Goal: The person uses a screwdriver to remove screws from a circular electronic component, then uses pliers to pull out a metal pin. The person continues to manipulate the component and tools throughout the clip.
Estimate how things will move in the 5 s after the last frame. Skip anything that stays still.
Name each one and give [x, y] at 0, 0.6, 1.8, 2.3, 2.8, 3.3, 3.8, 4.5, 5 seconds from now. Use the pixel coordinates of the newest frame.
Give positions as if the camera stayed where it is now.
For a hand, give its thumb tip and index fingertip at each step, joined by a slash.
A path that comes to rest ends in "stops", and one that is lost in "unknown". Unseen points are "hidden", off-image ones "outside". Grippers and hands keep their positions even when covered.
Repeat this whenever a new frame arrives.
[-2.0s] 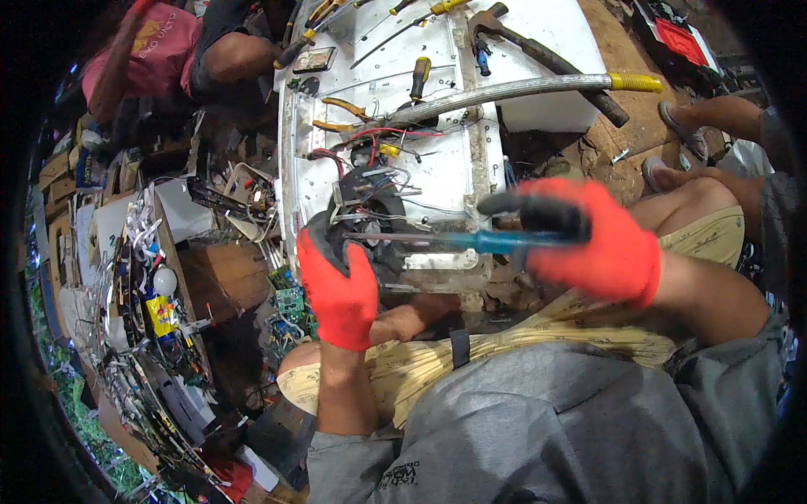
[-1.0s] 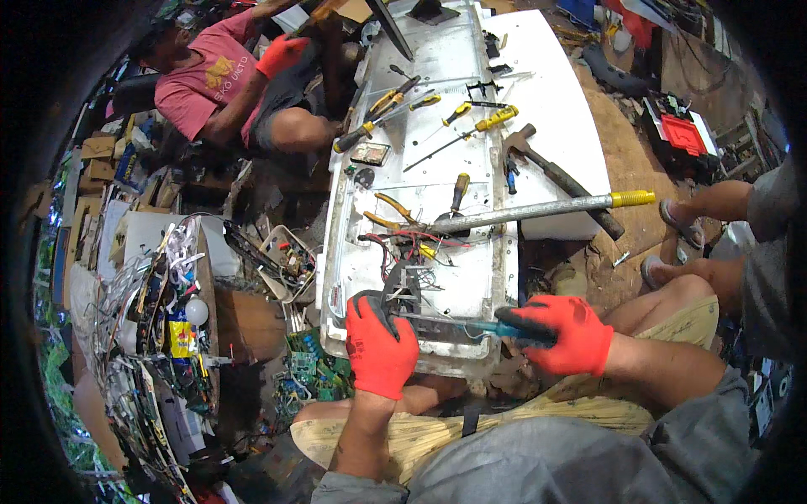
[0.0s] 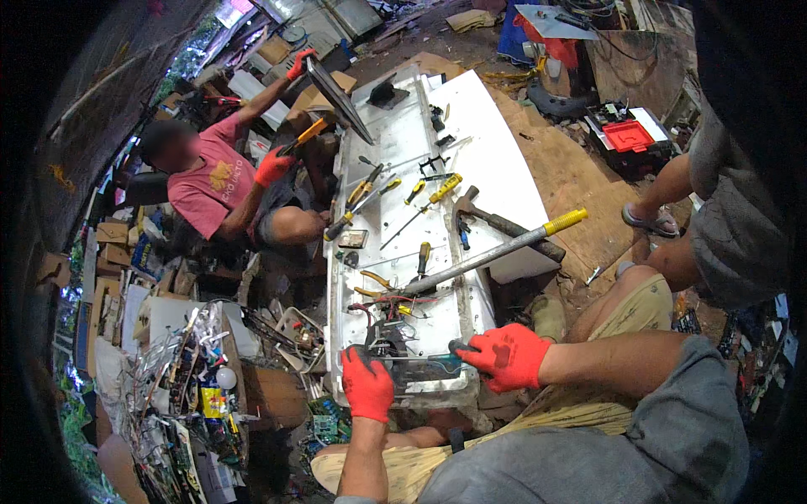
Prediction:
teal-handled long screwdriver: [435, 360] [439, 356] [436, 356] [431, 345] [427, 344] [427, 339] [425, 340] [427, 335] [428, 343]
right hand: [476, 371]/[463, 354] [473, 361]/[454, 344] [474, 352]/[469, 354] [475, 320]/[467, 315] [478, 321]/[469, 326] [482, 326]/[470, 305] [483, 325]/[473, 316] [487, 333]/[473, 312] [493, 336]/[478, 323]

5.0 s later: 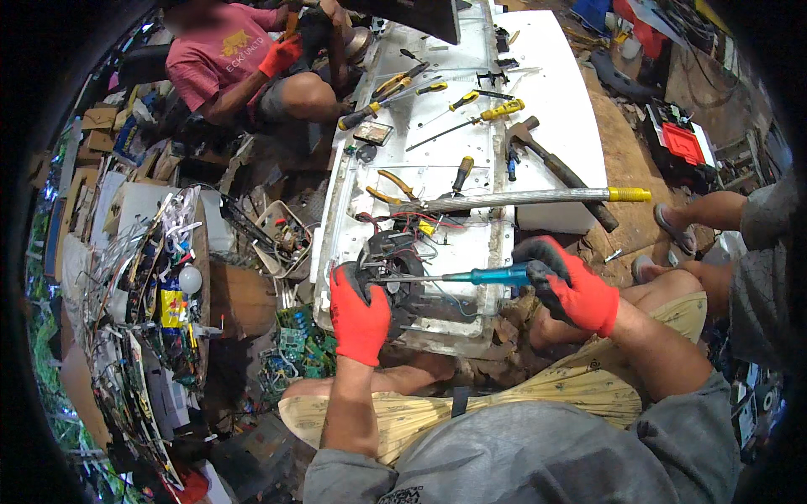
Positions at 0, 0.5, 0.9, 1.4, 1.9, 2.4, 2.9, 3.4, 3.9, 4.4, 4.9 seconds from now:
teal-handled long screwdriver: [459, 277] [461, 272] [465, 271] [466, 266] [470, 271] [465, 269] [485, 262] [485, 267] [484, 266] [471, 290] [459, 308]
black ring plate with metal pins: [387, 280] [392, 279] [403, 276] [410, 277] [414, 281] [414, 281] [414, 281] [416, 281] [409, 279] [378, 265] [403, 282]
black square cooling fan with wires: [393, 256] [397, 258] [407, 273] [410, 276] [412, 281] [412, 281] [412, 281] [413, 283] [408, 280] stops
left hand: [375, 286]/[355, 266] [372, 287]/[350, 263] [387, 291]/[358, 263] [382, 285]/[363, 255] [369, 284]/[349, 248] [360, 296]/[356, 278] [266, 258]/[251, 247] [403, 269]/[385, 224] [386, 263]/[389, 226] [372, 279]/[351, 257] [388, 284]/[370, 262]
right hand: [539, 290]/[526, 269] [540, 282]/[529, 259] [543, 288]/[526, 264] [536, 289]/[524, 263] [530, 281]/[524, 258] [543, 275]/[537, 252] [545, 270]/[542, 248] [551, 263]/[549, 242] [541, 254]/[543, 244] [523, 316]/[514, 297] [510, 342]/[497, 310]

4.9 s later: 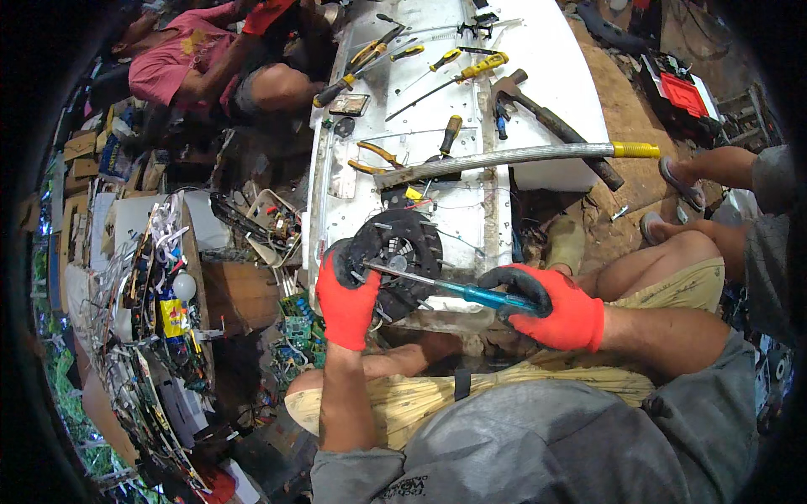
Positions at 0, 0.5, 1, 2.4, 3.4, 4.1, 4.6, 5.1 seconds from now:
teal-handled long screwdriver: [451, 287] [456, 288] [461, 291] [458, 278] [451, 263] [456, 278] [460, 266] [461, 273]
black ring plate with metal pins: [391, 262] [389, 258] [388, 252] [379, 245] [373, 244] [379, 244] [382, 241] [381, 238]
black square cooling fan with wires: [393, 258] [392, 253] [393, 252] [386, 244] [378, 239] [384, 242] stops
right hand: [511, 321]/[493, 285] [514, 322]/[498, 289] [522, 335]/[503, 303] [520, 302]/[496, 292] [524, 289]/[502, 265] [513, 296]/[505, 280] [520, 297]/[492, 255] [518, 306]/[506, 275]

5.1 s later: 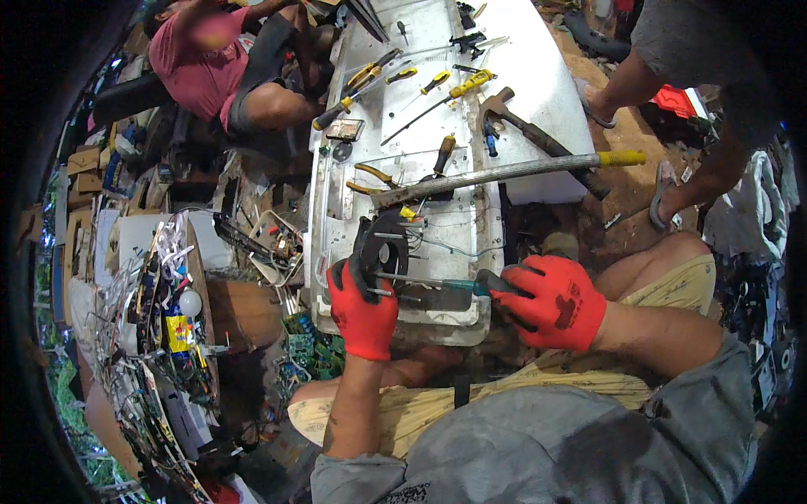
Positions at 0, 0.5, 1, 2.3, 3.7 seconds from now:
teal-handled long screwdriver: [454, 285] [451, 282] [446, 288] [440, 272] [437, 269]
left hand: [381, 280]/[358, 257] [371, 278]/[345, 257] [371, 280]/[344, 258] [367, 279]/[341, 259] [366, 280]/[338, 262]
right hand: [509, 314]/[496, 285] [519, 305]/[501, 285] [516, 301]/[492, 279] [525, 292]/[504, 262] [523, 291]/[497, 253]

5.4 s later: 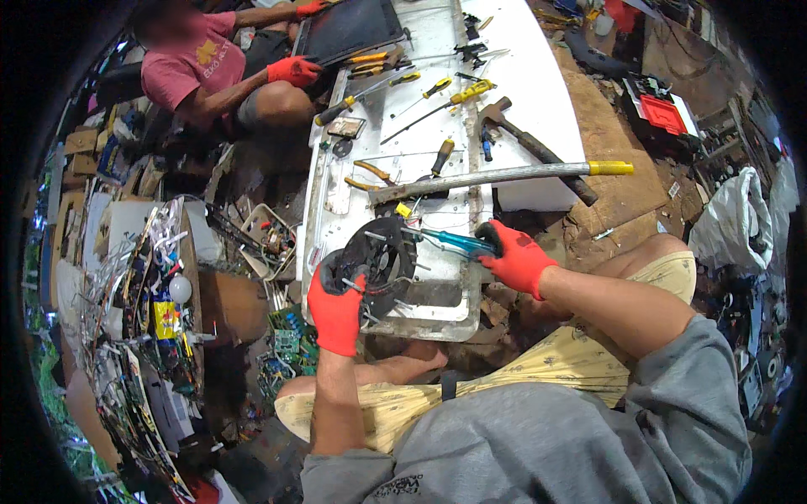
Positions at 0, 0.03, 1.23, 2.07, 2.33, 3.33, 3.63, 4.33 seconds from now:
black ring plate with metal pins: [377, 266] [380, 265] [420, 265] [425, 231] [426, 236] [449, 293] [448, 295] [409, 270]
black square cooling fan with wires: [373, 262] [376, 261] [406, 265] hidden hidden [378, 253] stops
left hand: [361, 275]/[342, 256] [362, 275]/[343, 256] [353, 281]/[374, 249] [397, 281]/[369, 240] [348, 270]/[318, 236] [447, 376]/[437, 311] [463, 372]/[450, 312] [448, 338]/[437, 305]
right hand: [482, 259]/[483, 237] [481, 257]/[482, 234] [477, 266]/[459, 253] [488, 241]/[473, 226] [488, 247]/[472, 230] [517, 302]/[485, 288] [516, 302]/[488, 292] [486, 297]/[464, 258]

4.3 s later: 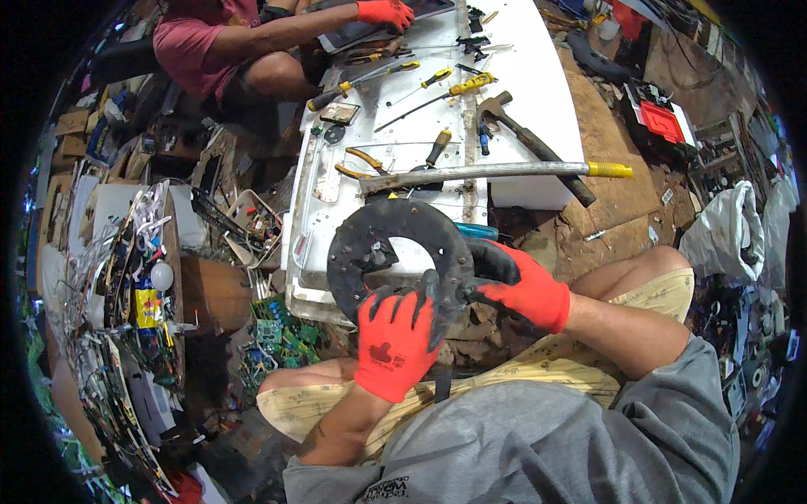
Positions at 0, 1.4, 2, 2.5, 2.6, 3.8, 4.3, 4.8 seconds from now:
teal-handled long screwdriver: [459, 227] [445, 223] [490, 310] [486, 320] stops
left hand: [438, 334]/[428, 299] [386, 290]/[372, 263] [374, 288]/[349, 257] [398, 301]/[366, 262] [396, 303]/[372, 267] [391, 304]/[376, 280] stops
right hand: [480, 293]/[459, 252] [484, 246]/[475, 237] [547, 348]/[532, 313] [545, 353]/[528, 319] [545, 352]/[527, 317] [541, 350]/[525, 318] [541, 352]/[523, 320] [540, 329]/[520, 328]

